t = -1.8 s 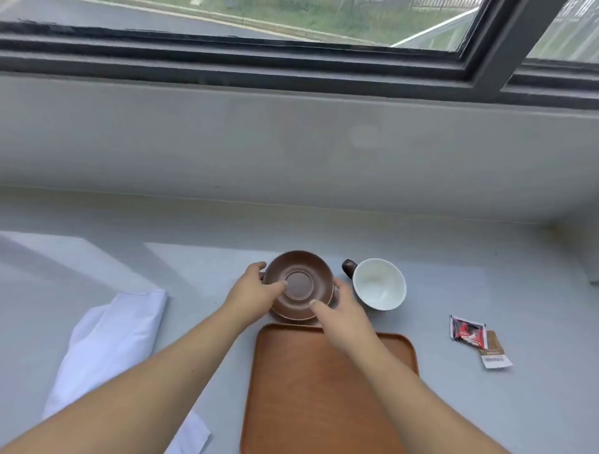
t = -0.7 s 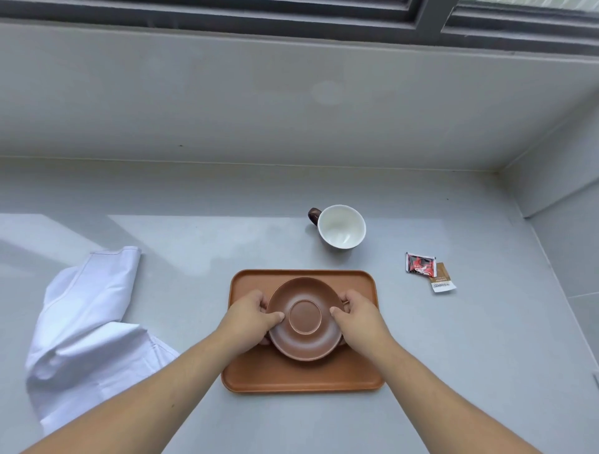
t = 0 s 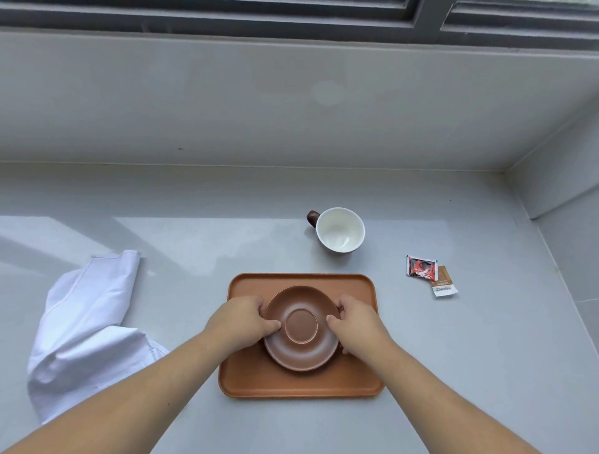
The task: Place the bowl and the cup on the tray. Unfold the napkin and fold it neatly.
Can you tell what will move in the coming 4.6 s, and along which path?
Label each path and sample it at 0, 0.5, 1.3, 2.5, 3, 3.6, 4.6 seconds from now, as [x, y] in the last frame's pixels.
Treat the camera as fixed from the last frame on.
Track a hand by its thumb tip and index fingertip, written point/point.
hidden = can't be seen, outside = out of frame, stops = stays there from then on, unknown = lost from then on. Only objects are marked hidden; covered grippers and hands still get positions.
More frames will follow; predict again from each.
brown saucer: [301, 328] [193, 365] stops
brown cup with white interior: [340, 230] [339, 231] [305, 309] [308, 326] stops
white cloth napkin: [86, 335] [86, 335] [86, 335] [86, 335] [126, 340] [110, 317] [14, 78]
left hand: [278, 321]/[257, 321] [312, 226]/[312, 200] [269, 313]/[259, 310] [198, 360]/[187, 352] [107, 453]/[114, 404] [88, 376]/[87, 374] outside
right hand: [332, 316]/[336, 318] [358, 235]/[361, 234] [332, 310]/[319, 301] [233, 332]/[237, 325] [142, 423]/[151, 394] [86, 365]/[102, 358] outside

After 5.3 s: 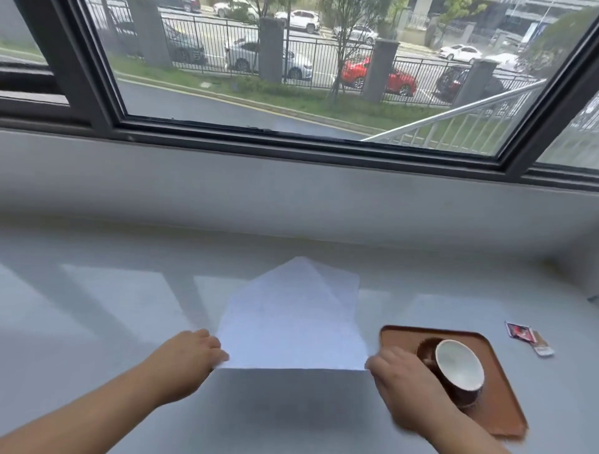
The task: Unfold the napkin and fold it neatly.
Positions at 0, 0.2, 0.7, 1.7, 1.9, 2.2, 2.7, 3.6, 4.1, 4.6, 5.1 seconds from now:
white cloth napkin: [293, 320] [298, 355] [299, 309] [304, 314] [304, 343] [300, 363] [301, 348] [304, 352] [305, 355] [305, 344] [304, 342]
left hand: [210, 355]/[229, 355] [203, 422]/[207, 427] [217, 284]/[217, 288] [213, 354]/[232, 350] [216, 395]/[212, 402] [209, 427]/[196, 435] [219, 411]/[211, 416] [241, 290]/[240, 305] [251, 308]/[244, 302] [324, 413]/[325, 405] [230, 393]/[223, 399]
right hand: [382, 383]/[377, 378] [392, 449]/[382, 436] [384, 281]/[382, 285] [403, 379]/[399, 372] [403, 427]/[399, 412] [383, 420]/[378, 417] [383, 416]/[381, 413] outside/[395, 453] outside/[387, 440] [374, 401]/[375, 404] [388, 397]/[384, 398]

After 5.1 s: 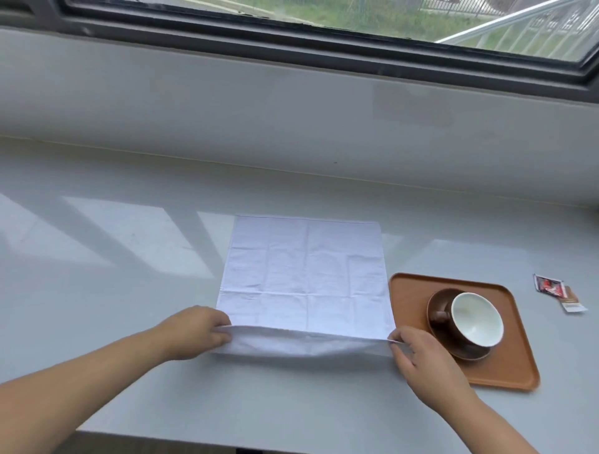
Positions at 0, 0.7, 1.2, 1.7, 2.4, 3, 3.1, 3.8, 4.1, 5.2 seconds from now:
white cloth napkin: [305, 290] [307, 253] [308, 253] [310, 252] [309, 251] [290, 262] [289, 260] [294, 276] [295, 281] [296, 258]
left hand: [225, 336]/[217, 342] [235, 223]/[226, 234] [241, 213]/[231, 223] [246, 206]/[233, 215] [222, 288]/[232, 276] [204, 300]/[208, 293] [202, 297]/[202, 296] [207, 308]/[216, 289] [212, 293]/[208, 294] [223, 238]/[213, 248]
right hand: [394, 350]/[390, 351] [376, 219]/[378, 220] [376, 218]/[379, 222] [382, 221]/[385, 220] [389, 294]/[389, 292] [381, 306]/[374, 300] [380, 302]/[379, 296] [377, 313]/[377, 311] [370, 333]/[370, 320] [369, 246]/[379, 251]

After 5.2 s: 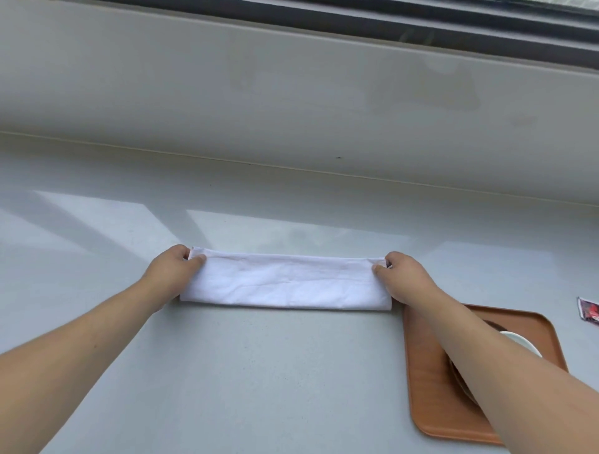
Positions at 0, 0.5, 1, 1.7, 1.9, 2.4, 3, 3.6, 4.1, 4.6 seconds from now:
white cloth napkin: [288, 281] [280, 284] [267, 311] [293, 384] [304, 391] [307, 336] [309, 311] [307, 309] [306, 312] [304, 333]
left hand: [199, 255]/[187, 268] [191, 269]/[181, 272] [178, 342]/[177, 344] [222, 374]/[267, 352] [249, 378]/[293, 369] [277, 399]/[284, 383] [292, 363]/[279, 366] [286, 351]/[275, 363] [282, 349]/[271, 357] [278, 425]/[283, 336]
right hand: [379, 265]/[392, 274] [336, 302]/[338, 285] [223, 393]/[223, 339] outside outside [327, 335]/[315, 326] [331, 273]/[326, 273] [319, 261]/[325, 263] [328, 388]/[331, 344] [332, 371]/[328, 365]

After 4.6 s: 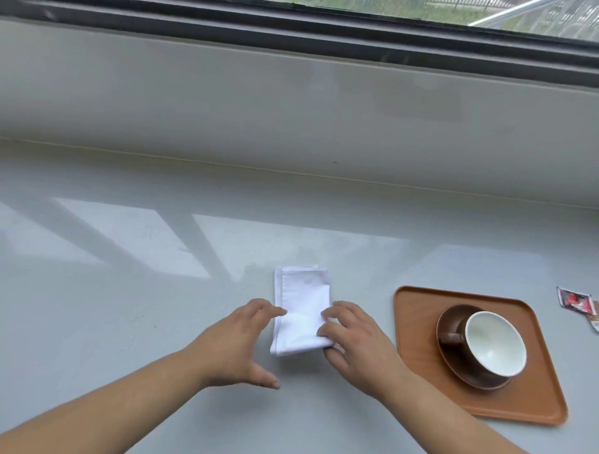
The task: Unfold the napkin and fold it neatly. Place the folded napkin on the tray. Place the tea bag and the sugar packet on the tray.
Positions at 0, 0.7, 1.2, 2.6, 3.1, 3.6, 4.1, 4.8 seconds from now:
white cloth napkin: [302, 310] [303, 299] [300, 301] [416, 365] [424, 367] [426, 367] [425, 376] [425, 376]
left hand: [279, 386]/[284, 312] [284, 295]/[274, 309] [291, 300]/[280, 273] [417, 380]/[390, 384] [419, 379]/[391, 384] [420, 385]/[391, 385] [456, 317]/[434, 324] outside/[579, 282]
right hand: [327, 343]/[324, 339] [321, 283]/[332, 290] [317, 285]/[322, 285] [424, 328]/[424, 332] [429, 332]/[424, 330] [418, 334]/[430, 333] [479, 303]/[474, 303] outside

